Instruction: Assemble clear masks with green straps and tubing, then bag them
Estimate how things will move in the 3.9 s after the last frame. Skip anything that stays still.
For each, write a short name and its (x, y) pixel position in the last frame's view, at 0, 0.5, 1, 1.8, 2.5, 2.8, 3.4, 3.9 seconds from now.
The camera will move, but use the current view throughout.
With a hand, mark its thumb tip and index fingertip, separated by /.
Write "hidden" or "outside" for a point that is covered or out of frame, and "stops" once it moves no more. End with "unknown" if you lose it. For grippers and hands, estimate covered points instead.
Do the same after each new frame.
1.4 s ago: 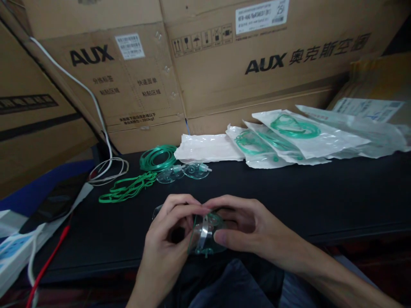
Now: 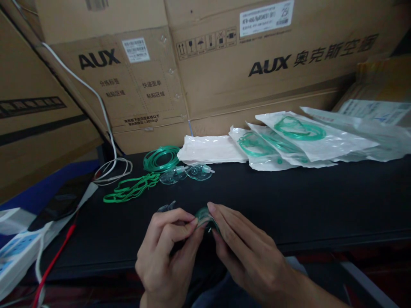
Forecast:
left hand: (191, 220)/(194, 233) (188, 217)/(185, 234) (190, 218)/(186, 235) (193, 215)/(199, 210) (193, 215)/(198, 210) (195, 217)/(202, 213) (196, 219)/(200, 227) (192, 218)/(197, 223)
right hand: (220, 236)/(205, 210) (221, 244)/(212, 217) (220, 240)/(210, 232) (222, 234)/(211, 226) (215, 237)/(211, 226) (216, 237)/(209, 221) (218, 239)/(205, 231) (217, 237)/(206, 221)

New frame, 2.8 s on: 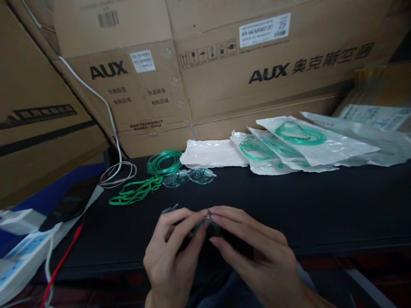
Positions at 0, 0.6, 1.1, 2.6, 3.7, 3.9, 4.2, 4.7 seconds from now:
left hand: (198, 220)/(204, 215) (199, 221)/(203, 229) (195, 221)/(199, 225) (198, 223)/(205, 222) (203, 218)/(204, 204) (206, 223)/(215, 217) (208, 224)/(217, 216) (205, 227)/(217, 221)
right hand: (218, 239)/(211, 222) (220, 241)/(208, 232) (218, 239)/(208, 223) (220, 240)/(208, 235) (213, 238)/(200, 204) (221, 239)/(199, 212) (223, 229)/(209, 222) (225, 236)/(206, 226)

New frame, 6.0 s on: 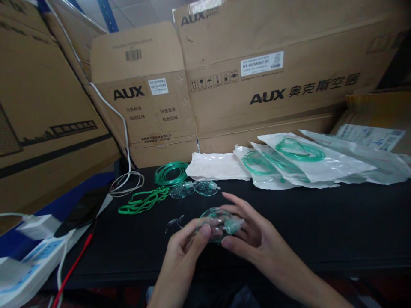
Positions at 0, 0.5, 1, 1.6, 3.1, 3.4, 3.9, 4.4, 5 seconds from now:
clear oxygen mask: (220, 225) (226, 219) (234, 217) (236, 217) (267, 201) (263, 201) (253, 198) (244, 205) (246, 202)
green elastic strap: (153, 196) (153, 196) (153, 194) (140, 162) (245, 212) (243, 208) (240, 208) (242, 216) (243, 215)
left hand: (211, 224)/(222, 220) (209, 226)/(212, 221) (153, 194)/(152, 190) (132, 159)/(132, 161) (244, 229)/(255, 229) (243, 222)/(250, 226) (233, 211)/(237, 210) (233, 213)/(239, 214) (235, 214)/(242, 218)
right hand: (220, 243)/(221, 196) (230, 221)/(225, 213) (234, 221)/(230, 209) (235, 221)/(232, 209) (278, 189)/(262, 187) (267, 199)/(258, 188) (258, 192)/(249, 189) (252, 196)/(237, 195) (255, 194)/(238, 192)

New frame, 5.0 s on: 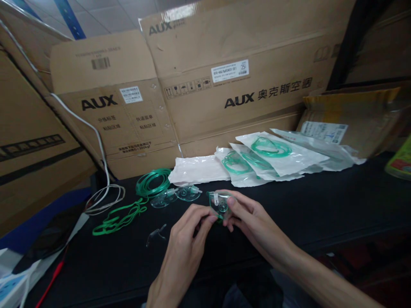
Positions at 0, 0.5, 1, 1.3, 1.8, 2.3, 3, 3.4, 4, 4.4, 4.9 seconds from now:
clear oxygen mask: (220, 204) (221, 202) (217, 203) (217, 211) (213, 210) (216, 213) (215, 213) (213, 217) (210, 216) (220, 219) (230, 209)
green elastic strap: (220, 217) (219, 217) (216, 217) (217, 220) (208, 222) (213, 221) (212, 223) (212, 222) (212, 220) (220, 228) (232, 238)
left hand: (212, 218)/(218, 221) (210, 217)/(214, 218) (208, 219)/(206, 211) (212, 221)/(216, 215) (215, 226)/(217, 207) (213, 227)/(221, 204) (219, 229)/(220, 207) (214, 226)/(217, 215) (212, 222)/(214, 214) (225, 236)/(220, 204) (211, 218)/(217, 212)
right hand: (225, 197)/(214, 196) (224, 201)/(217, 194) (220, 203)/(220, 204) (218, 206)/(223, 218) (222, 218)/(212, 216) (220, 218)/(213, 216) (219, 219)/(215, 224) (226, 214)/(224, 222) (232, 207)/(231, 205) (218, 219)/(213, 205) (231, 210)/(222, 202)

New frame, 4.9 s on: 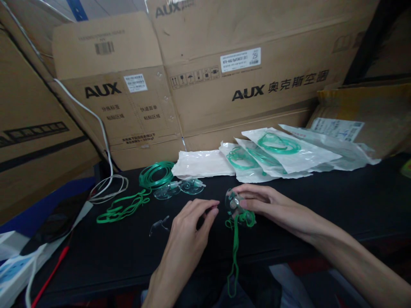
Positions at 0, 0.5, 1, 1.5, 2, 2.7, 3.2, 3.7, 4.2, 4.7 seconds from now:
clear oxygen mask: (236, 204) (234, 203) (231, 201) (230, 201) (229, 203) (221, 219) (218, 221) (216, 225) (210, 221) (217, 211)
green elastic strap: (237, 233) (235, 233) (224, 224) (224, 225) (227, 230) (209, 244) (210, 223) (211, 225) (214, 219) (216, 243)
left hand: (216, 211)/(221, 206) (225, 228)/(228, 224) (216, 214)/(222, 212) (211, 210)/(213, 206) (209, 212)/(215, 213) (211, 210)/(219, 202) (220, 220)/(222, 205) (216, 222)/(222, 214) (211, 217)/(214, 211) (212, 218)/(216, 214)
right hand: (238, 204)/(227, 196) (237, 205)/(227, 196) (236, 201)/(229, 194) (236, 202)/(229, 192) (235, 205)/(228, 193) (228, 236)/(231, 221) (223, 214)/(224, 212) (225, 213)/(225, 221) (253, 188)/(254, 195) (233, 221)/(223, 225)

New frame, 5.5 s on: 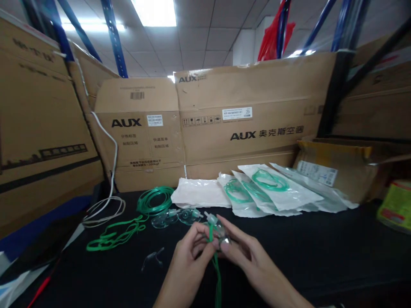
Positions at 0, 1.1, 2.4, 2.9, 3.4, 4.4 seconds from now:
clear oxygen mask: (218, 234) hidden (220, 223) stops
green elastic strap: (215, 252) hidden (227, 250) stops
coiled green tubing: (155, 199) (155, 199) hidden (132, 177) (129, 183) (162, 196)
left hand: (219, 239)/(213, 244) (178, 208)/(181, 201) unknown

